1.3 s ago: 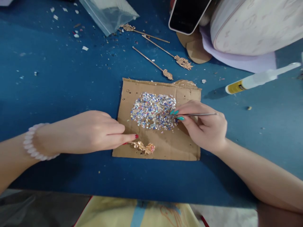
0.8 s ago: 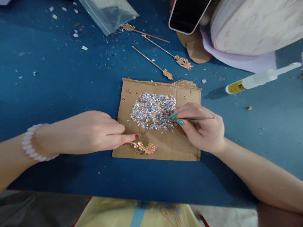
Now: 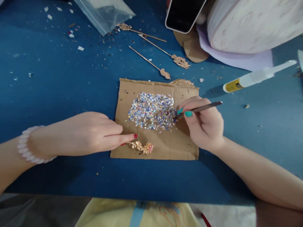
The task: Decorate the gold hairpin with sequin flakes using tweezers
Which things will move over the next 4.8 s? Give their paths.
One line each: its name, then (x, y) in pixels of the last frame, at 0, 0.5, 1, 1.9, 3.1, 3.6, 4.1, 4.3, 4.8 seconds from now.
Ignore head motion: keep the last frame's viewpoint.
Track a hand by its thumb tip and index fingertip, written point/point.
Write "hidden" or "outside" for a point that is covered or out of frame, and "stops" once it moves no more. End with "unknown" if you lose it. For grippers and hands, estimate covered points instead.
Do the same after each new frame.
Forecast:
metal tweezers: (198, 110) (194, 113) (185, 121) (190, 115) (187, 118) (188, 118) (189, 116) stops
right hand: (186, 112)/(178, 115) (182, 116)/(173, 120) (167, 121)/(165, 124) (173, 114)/(169, 120) stops

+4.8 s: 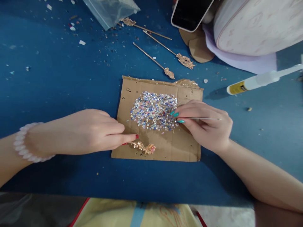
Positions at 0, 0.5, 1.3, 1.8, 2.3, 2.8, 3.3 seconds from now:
metal tweezers: (195, 118) (195, 134) (183, 145) stops
right hand: (177, 116)/(171, 122) (174, 132)/(172, 138) (168, 143)/(166, 147) (168, 145)/(166, 148) stops

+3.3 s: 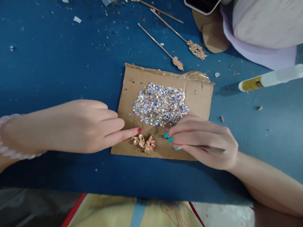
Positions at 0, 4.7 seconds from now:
metal tweezers: (190, 144) (184, 151)
left hand: (115, 130)/(133, 133) (116, 124)/(132, 125)
right hand: (173, 142)/(170, 149) (169, 148)/(165, 153)

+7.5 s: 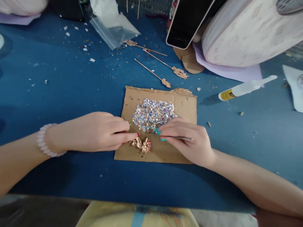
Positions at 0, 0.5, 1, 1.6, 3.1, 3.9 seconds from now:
metal tweezers: (174, 137) (175, 134) (172, 140) (165, 144) (181, 124) (178, 130)
right hand: (161, 132)/(158, 139) (161, 131)/(158, 133) (158, 136)/(156, 137) (160, 144)/(149, 143) (172, 120)/(162, 121) (169, 126)/(160, 128)

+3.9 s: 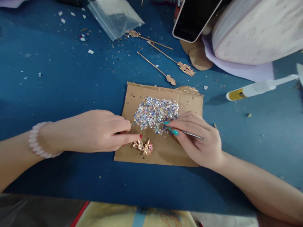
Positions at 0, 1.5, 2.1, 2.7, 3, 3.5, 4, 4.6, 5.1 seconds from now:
metal tweezers: (183, 132) (182, 137) (182, 138) (183, 142) (183, 147) (182, 146) (178, 137) (176, 143) (174, 142)
left hand: (124, 136)/(136, 136) (124, 133)/(130, 135) (119, 132)/(137, 135) (116, 130)/(135, 134) (120, 129)/(134, 135) (121, 134)/(135, 134) stops
right hand: (173, 127)/(164, 129) (168, 132)/(160, 136) (168, 133)/(161, 135) (169, 137)/(162, 140) (170, 143)/(164, 143) (167, 143)/(163, 142) (165, 136)/(160, 138) (163, 144)/(156, 143) (161, 142)/(156, 143)

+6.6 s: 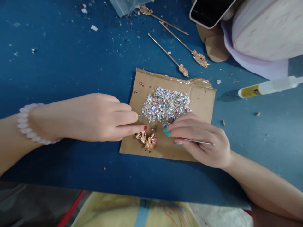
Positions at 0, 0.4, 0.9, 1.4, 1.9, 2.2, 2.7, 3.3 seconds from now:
metal tweezers: (187, 139) (189, 140) (187, 148) (186, 148) (187, 147) (187, 146) (187, 145) (189, 144)
left hand: (126, 127)/(146, 130) (125, 124)/(142, 130) (123, 125)/(147, 132) (123, 122)/(142, 129) (124, 123)/(144, 131) (123, 124)/(141, 128) (118, 123)/(144, 131) (123, 123)/(141, 128)
right hand: (172, 140)/(167, 138) (174, 138)/(168, 140) (173, 150)/(167, 147) (171, 149)/(167, 145) (173, 150)/(167, 146) (171, 149)/(166, 146) (172, 149)/(164, 144) (175, 148)/(169, 145)

